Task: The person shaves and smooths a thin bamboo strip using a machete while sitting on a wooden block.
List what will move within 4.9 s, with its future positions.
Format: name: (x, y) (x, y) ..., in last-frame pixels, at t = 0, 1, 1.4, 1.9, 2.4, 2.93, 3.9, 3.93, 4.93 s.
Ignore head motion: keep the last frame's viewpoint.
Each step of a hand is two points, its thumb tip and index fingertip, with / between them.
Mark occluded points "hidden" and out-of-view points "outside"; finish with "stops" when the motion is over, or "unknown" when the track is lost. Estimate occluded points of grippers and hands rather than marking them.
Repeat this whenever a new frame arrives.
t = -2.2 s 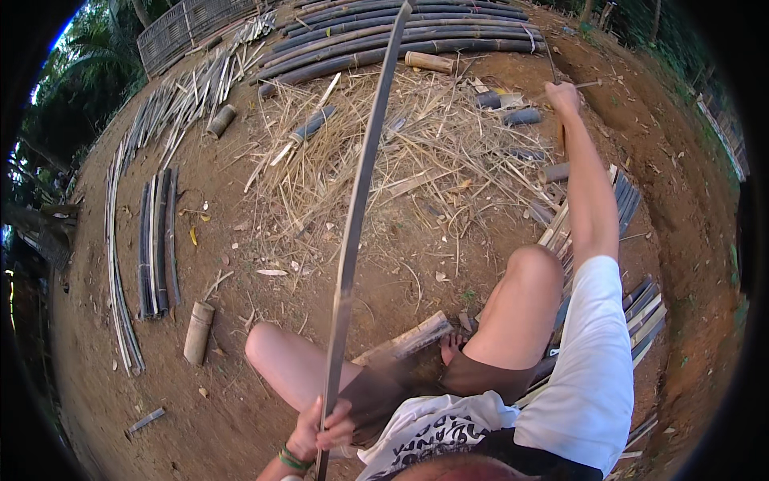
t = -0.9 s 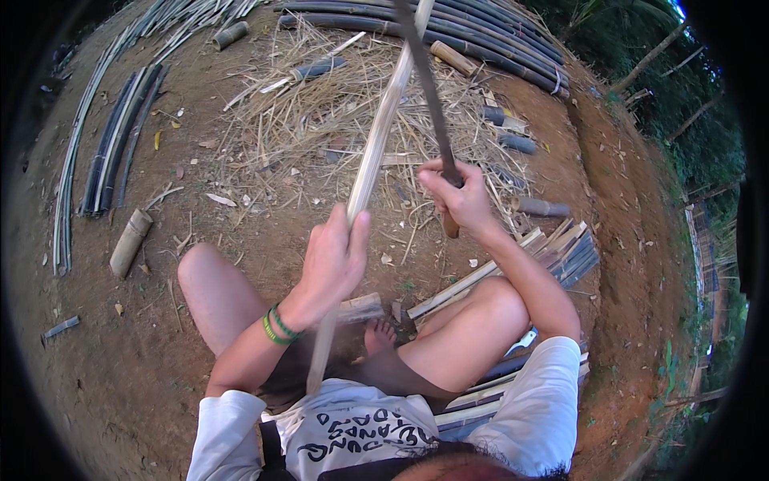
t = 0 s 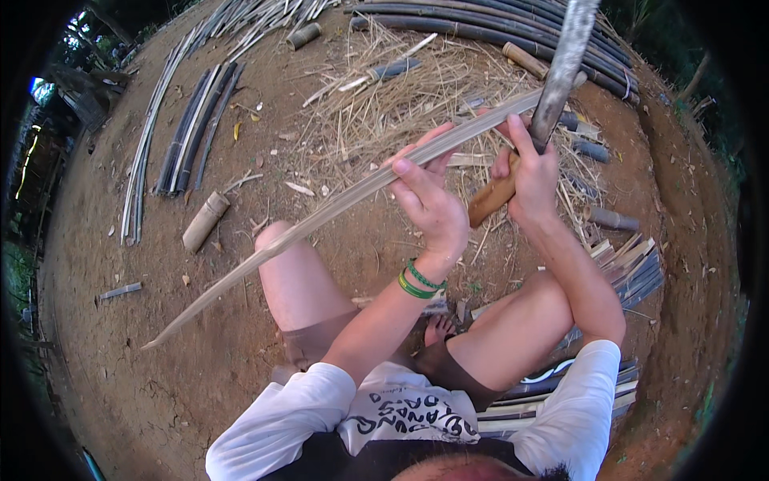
long thin bamboo strip: (367, 186) (418, 219) (443, 174) (445, 185) (444, 191) (443, 191) (436, 166) (437, 168) (432, 177)
machete with wooden handle: (555, 90) (568, 98) (406, 187) (429, 138) (512, 58) (537, 39) (398, 194) (395, 201) (451, 89)
left hand: (397, 163)/(418, 142) (376, 259)/(403, 272) (433, 205)/(445, 209) (422, 234)/(438, 239) (405, 269)/(421, 274) (385, 296)/(400, 301) (415, 235)/(418, 241) (417, 236)/(420, 242) (405, 273)/(411, 273)
right hand: (512, 117)/(503, 117) (554, 116)/(535, 128) (470, 221)/(499, 199) (496, 177)/(526, 171) (547, 124)/(566, 140) (564, 107)/(580, 123) (482, 213)/(506, 198) (481, 212)/(507, 197) (512, 159)/(540, 157)

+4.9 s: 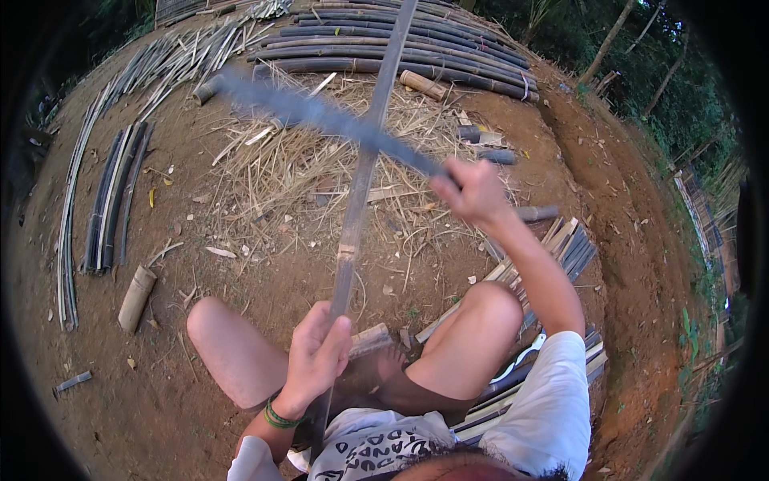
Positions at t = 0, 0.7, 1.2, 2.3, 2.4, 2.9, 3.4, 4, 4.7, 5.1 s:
long thin bamboo strip: (353, 222) (387, 228) (337, 227) (352, 213) (355, 228) (371, 227) (368, 237) (345, 231) (327, 223) (327, 225)
machete with wooden handle: (361, 132) (482, 51) (461, 112) (336, 244) (347, 173) (438, 58) (450, 62) (481, 84) (322, 249) (309, 258)
left hand: (347, 319)/(352, 317) (346, 381)/(346, 382) (310, 324)/(330, 347) (324, 329)/(337, 360) (326, 335)/(338, 365) (331, 370)/(337, 389) (333, 372)/(353, 384) (314, 346)/(336, 353) (314, 287)/(335, 301) (311, 291)/(334, 304)
right hand: (427, 189)/(453, 181) (504, 104)/(514, 122) (475, 153)/(479, 162) (411, 233)/(444, 213) (424, 204)/(456, 191) (471, 120)/(492, 131) (478, 106)/(496, 121) (498, 128)/(500, 147) (391, 270)/(430, 244) (390, 255)/(425, 238)

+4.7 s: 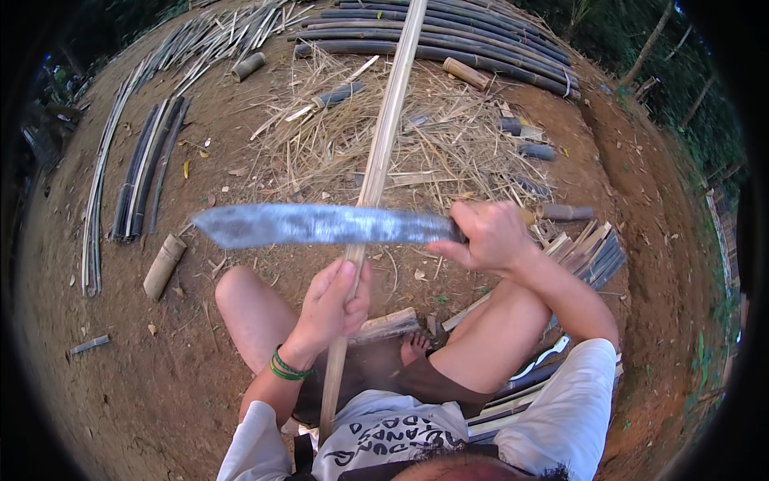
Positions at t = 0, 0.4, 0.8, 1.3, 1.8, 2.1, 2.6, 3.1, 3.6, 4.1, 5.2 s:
long thin bamboo strip: (369, 198) (368, 200) (376, 206) (396, 207) (398, 206) (393, 213) (349, 214) (367, 204) (374, 213) (350, 229) (364, 201)
machete with wooden handle: (361, 225) (347, 233) (354, 248) (434, 85) (483, 54) (523, 47) (394, 130) (352, 233) (344, 252) (352, 204) (362, 231)
left hand: (350, 262)/(370, 278) (347, 265)/(368, 281) (353, 280)/(370, 298) (360, 315)/(372, 332) (351, 344)/(359, 356) (346, 359)/(354, 369) (332, 255)/(347, 266) (352, 252)/(362, 272) (355, 257)/(368, 280) (347, 246)/(358, 267) (350, 254)/(359, 270)
right hand: (428, 252)/(469, 229) (429, 236)/(464, 222) (436, 227)/(473, 214) (481, 164)/(506, 167) (513, 121)/(530, 137) (543, 100)/(556, 115) (474, 190)/(497, 192) (420, 248)/(461, 224) (423, 252)/(466, 225) (419, 235)/(460, 215) (420, 253)/(463, 229)

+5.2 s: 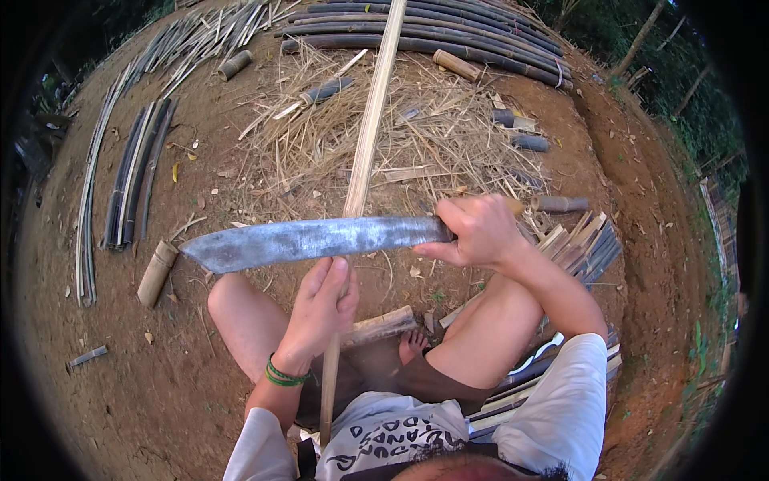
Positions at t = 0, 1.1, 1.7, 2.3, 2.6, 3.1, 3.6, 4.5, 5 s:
long thin bamboo strip: (356, 204) (383, 204) (408, 216) (432, 231) (449, 239) (411, 257) (402, 254) (380, 272) (380, 276)
machete with wooden handle: (354, 234) (372, 249) (475, 55) (550, 65) (560, 84) (484, 84) (413, 150) (422, 156) (397, 245)
left hand: (343, 260)/(354, 276) (351, 322)/(355, 331) (351, 348)/(351, 360) (359, 378)/(351, 388) (357, 381)/(354, 383) (393, 294)/(413, 306) (390, 297)/(397, 307) (360, 288)/(388, 293) (364, 288)/(391, 291)
right hand: (416, 256)/(459, 229) (443, 225)/(477, 209) (499, 150)/(518, 162) (539, 93)/(515, 112) (520, 107)/(505, 108) (477, 145)/(480, 161) (462, 193)/(483, 196) (469, 195)/(488, 203) (447, 251)/(469, 228)

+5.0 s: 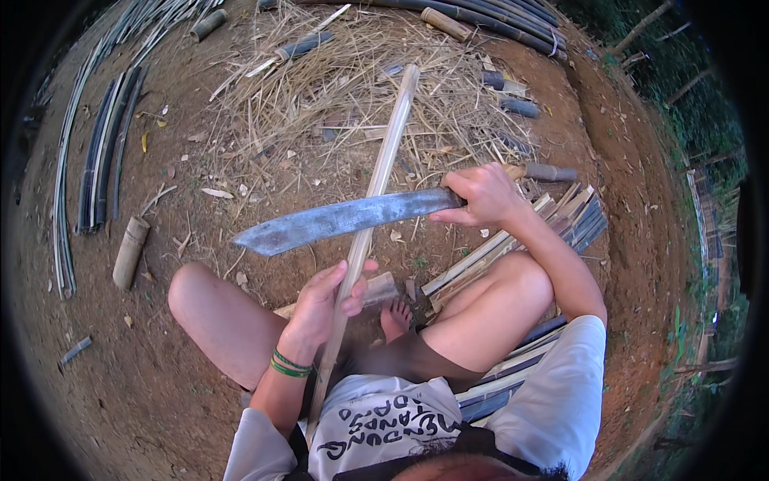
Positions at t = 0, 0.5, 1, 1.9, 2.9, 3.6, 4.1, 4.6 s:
long thin bamboo strip: (361, 247) (361, 240) (365, 239) (350, 233) (331, 209) (197, 222) (132, 264) (434, 91)
machete with wooden handle: (379, 210) (383, 156) (384, 178) (363, 179) (461, 127) (401, 186) stops
left hand: (343, 261)/(372, 262) (344, 267)/(367, 258) (346, 274)/(371, 272) (333, 253)/(350, 274) (298, 257)/(323, 289) (196, 83)/(226, 89) unknown
right hand: (435, 220)/(459, 194) (439, 188)/(470, 177) (444, 178)/(472, 172) (429, 198)/(457, 187) (464, 169)/(470, 174) (413, 147)/(406, 145) (296, 395)/(268, 355) (411, 244)/(410, 187)

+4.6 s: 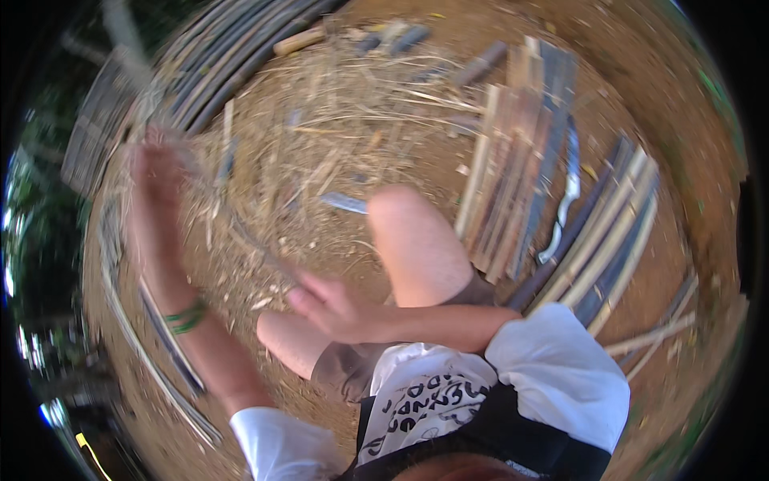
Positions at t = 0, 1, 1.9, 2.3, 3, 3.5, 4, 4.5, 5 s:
long thin bamboo strip: (222, 210) (306, 293) (298, 290) (328, 265) (347, 259) (345, 255) (324, 262) stops
machete with wooden handle: (348, 203) (348, 203) (376, 219) (360, 156) (351, 276) (337, 235) (342, 277) (332, 245) (329, 200)
left hand: (138, 154)/(162, 136) (337, 342)/(343, 328) (333, 359)/(344, 354) (356, 331)/(370, 328) (376, 309)/(387, 302) (377, 310)/(388, 304) (355, 332)/(367, 328) (358, 345)/(369, 342) (351, 357)/(362, 349)
right hand: (295, 294)/(279, 256) (316, 231)/(319, 236) (399, 236)/(402, 227) (401, 183)/(403, 180) (387, 257)/(398, 238) (379, 226)/(398, 213) (368, 246)/(385, 226) (361, 229)/(381, 210) (355, 200)/(383, 189)

